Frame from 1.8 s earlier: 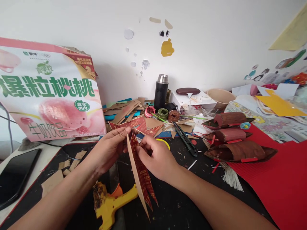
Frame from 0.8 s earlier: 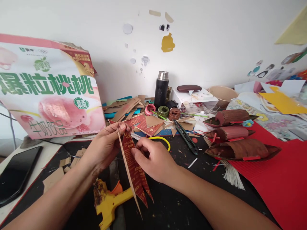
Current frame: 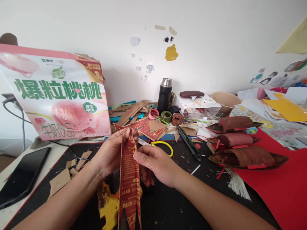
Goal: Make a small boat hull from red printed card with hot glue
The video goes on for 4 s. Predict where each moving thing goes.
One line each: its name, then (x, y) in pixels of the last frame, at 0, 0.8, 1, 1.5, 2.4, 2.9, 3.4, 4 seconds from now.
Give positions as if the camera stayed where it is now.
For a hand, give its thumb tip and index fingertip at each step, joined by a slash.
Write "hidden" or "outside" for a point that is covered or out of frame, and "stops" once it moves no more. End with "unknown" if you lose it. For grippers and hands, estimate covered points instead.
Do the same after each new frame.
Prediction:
red printed card boat hull: (130, 180) (130, 179) (130, 180) (130, 181) (125, 184) (129, 180) (132, 169) (128, 164)
left hand: (135, 131)/(134, 135) (132, 126)/(131, 131) (131, 127)/(131, 132) (131, 128)/(131, 135) (136, 131)/(133, 140) (131, 126)/(134, 128) (145, 136)/(142, 134) (145, 136)/(144, 135)
right hand: (131, 153)/(135, 164) (130, 154)/(135, 165) (130, 154)/(134, 165) (130, 155)/(135, 165) (128, 158)/(133, 167) (129, 157)/(133, 164) (135, 145)/(140, 153) (144, 135)/(144, 147)

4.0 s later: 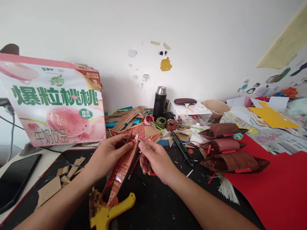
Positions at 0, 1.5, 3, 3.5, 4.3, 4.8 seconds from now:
red printed card boat hull: (122, 170) (108, 153) (102, 152) (111, 157) (113, 162) (111, 161)
yellow hot glue gun: (103, 213) (101, 215) (146, 137) (152, 132) (145, 136) (143, 141)
left hand: (139, 142)/(138, 141) (121, 129)/(121, 128) (117, 129)/(122, 125) (124, 140)/(128, 138) (120, 150)/(122, 149) (118, 148)/(122, 148)
right hand: (138, 141)/(139, 152) outside/(112, 200) (149, 134)/(149, 153) (148, 132)/(151, 154) (143, 138)/(150, 160) (140, 144)/(148, 165)

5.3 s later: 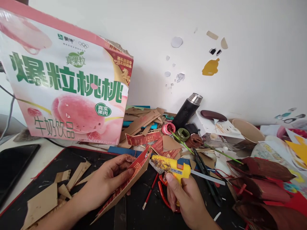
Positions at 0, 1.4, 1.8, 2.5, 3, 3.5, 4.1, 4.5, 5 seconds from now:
red printed card boat hull: (126, 184) (127, 181) (128, 182) (128, 181) (128, 181) stops
yellow hot glue gun: (173, 169) (175, 168) (176, 168) (176, 167) (177, 167) (177, 166) stops
right hand: (167, 173)/(172, 200) (167, 172)/(172, 200) (168, 172)/(173, 199) (169, 171)/(173, 197) (169, 170)/(173, 197) (170, 170)/(174, 197) stops

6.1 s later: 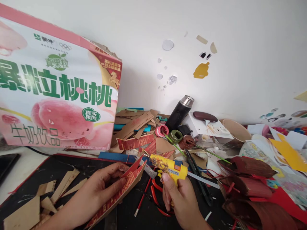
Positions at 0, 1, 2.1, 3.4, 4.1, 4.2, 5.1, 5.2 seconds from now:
red printed card boat hull: (121, 188) (121, 188) (98, 178) (140, 223) outside outside stops
yellow hot glue gun: (171, 169) (171, 169) outside outside stops
left hand: (130, 177)/(136, 175) (130, 177)/(136, 175) (112, 161)/(111, 157) (149, 188)/(150, 176) (158, 193)/(148, 187) (152, 190)/(145, 184) (155, 183)/(149, 179) (155, 184)/(150, 180)
right hand: (163, 173)/(166, 198) (163, 172)/(166, 198) outside (164, 182)/(159, 183) (158, 183)/(157, 189) (156, 187)/(156, 193) (167, 185)/(159, 188) (167, 182)/(159, 187)

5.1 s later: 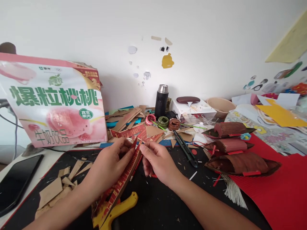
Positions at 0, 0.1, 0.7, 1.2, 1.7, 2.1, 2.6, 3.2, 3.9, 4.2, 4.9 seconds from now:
red printed card boat hull: (122, 179) (123, 179) (118, 183) (121, 184) (126, 185) (132, 187) (131, 181) (138, 184) (141, 186) stops
left hand: (135, 148)/(133, 149) (136, 149)/(134, 150) (135, 151)/(136, 154) (132, 152)/(130, 154) (135, 154)/(134, 156) (139, 156)/(139, 157) (137, 150)/(135, 150) (141, 153)/(139, 156) (142, 156)/(141, 158) stops
right hand: (140, 144)/(141, 153) (141, 143)/(141, 152) (140, 143)/(143, 151) (136, 148)/(140, 155) (141, 152)/(144, 158) (142, 151)/(146, 158) (141, 151)/(141, 157) (142, 152)/(145, 158) stops

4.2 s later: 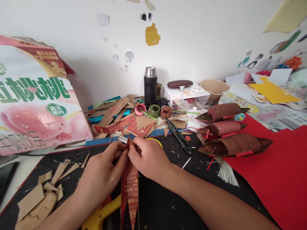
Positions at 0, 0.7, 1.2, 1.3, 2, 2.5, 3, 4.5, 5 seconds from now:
left hand: (128, 151)/(129, 154) (129, 151)/(129, 154) (129, 151)/(129, 155) (129, 151)/(129, 155) (129, 152)/(130, 154) (128, 152)/(131, 153) (127, 152)/(129, 156) (126, 152)/(132, 148) (128, 152)/(133, 146)

